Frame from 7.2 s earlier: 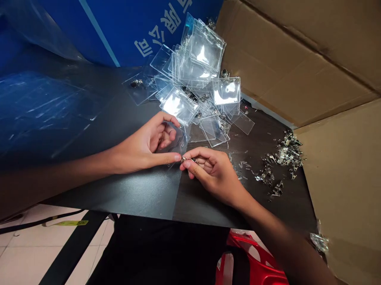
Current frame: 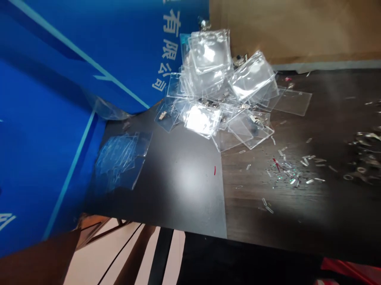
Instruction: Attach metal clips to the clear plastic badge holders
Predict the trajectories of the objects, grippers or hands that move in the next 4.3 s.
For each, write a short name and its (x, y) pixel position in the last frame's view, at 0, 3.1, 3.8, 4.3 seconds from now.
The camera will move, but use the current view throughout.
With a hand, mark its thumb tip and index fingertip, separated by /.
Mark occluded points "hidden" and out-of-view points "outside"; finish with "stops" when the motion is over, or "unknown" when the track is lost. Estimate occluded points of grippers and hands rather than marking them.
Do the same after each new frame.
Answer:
clear plastic badge holder: hidden (147, 144) (141, 139) (166, 129)

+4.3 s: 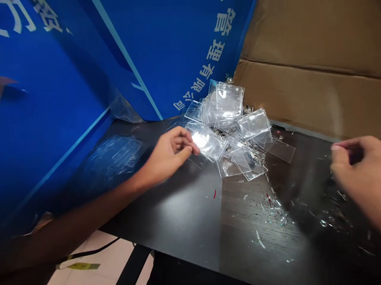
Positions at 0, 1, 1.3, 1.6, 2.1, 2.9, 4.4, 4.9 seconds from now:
clear plastic badge holder: (186, 146) (226, 172) (232, 177) (232, 179) (234, 178) (231, 171) (221, 172) (220, 174)
metal badge clip: (335, 150) (240, 181) (243, 185) (243, 186) (239, 186) (235, 183) (229, 188) (229, 188)
left hand: (196, 151)/(191, 143) (231, 171)/(240, 150) (237, 177)/(241, 158) (239, 179)/(242, 161) (238, 180)/(241, 157) (236, 179)/(249, 161) (228, 179)/(226, 182) (227, 177)/(226, 180)
right hand: (333, 151)/(331, 151) (239, 185)/(240, 180) (240, 188)/(241, 183) (237, 191)/(242, 185) (235, 192)/(241, 191) (237, 186)/(235, 182) unknown

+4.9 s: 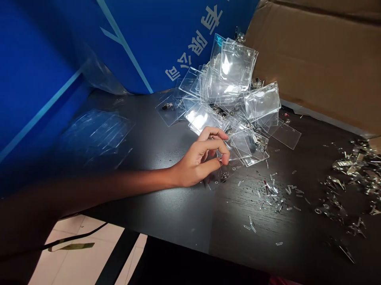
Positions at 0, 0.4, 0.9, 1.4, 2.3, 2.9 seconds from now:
clear plastic badge holder: (215, 160) (216, 159) (214, 157) (219, 158) (223, 165) (232, 188)
metal badge clip: (224, 175) (222, 172) (223, 168) (235, 169) (236, 164) (245, 167)
left hand: (224, 163)/(223, 166) (225, 160)/(222, 164) (227, 159)/(221, 163) (233, 167)/(233, 158) (233, 164)/(237, 141) (243, 175)/(244, 175)

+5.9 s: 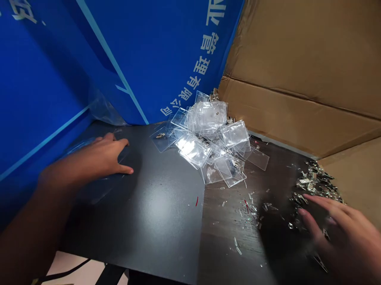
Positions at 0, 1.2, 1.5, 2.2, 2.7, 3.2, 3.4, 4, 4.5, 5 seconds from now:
clear plastic badge holder: hidden (121, 159) (126, 159) (151, 163) (193, 215) (199, 190) (194, 195) (194, 199) stops
metal badge clip: hidden hidden hidden (213, 187) (218, 205) (222, 203) (216, 206) (206, 202) (217, 209) (214, 212)

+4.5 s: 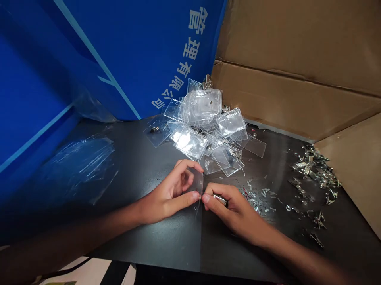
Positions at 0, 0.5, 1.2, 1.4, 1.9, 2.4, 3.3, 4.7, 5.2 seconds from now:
clear plastic badge holder: (193, 190) (192, 190) (190, 195) (179, 200) (194, 99) (195, 101) stops
metal badge clip: (215, 199) (212, 202) (212, 199) (206, 189) (203, 77) (201, 82) stops
left hand: (201, 193)/(203, 173) (203, 195)/(199, 174) (199, 186)/(194, 183) (196, 189)/(184, 186) (197, 78)/(189, 70) (188, 94)/(198, 80) (162, 96)/(142, 119) unknown
right hand: (198, 196)/(209, 213) (201, 206)/(207, 214) (200, 198)/(209, 213) (202, 194)/(200, 193) (218, 171)/(216, 167) (220, 170)/(216, 174) (272, 158)/(276, 157) (294, 169)/(294, 169) (296, 162)/(293, 164)

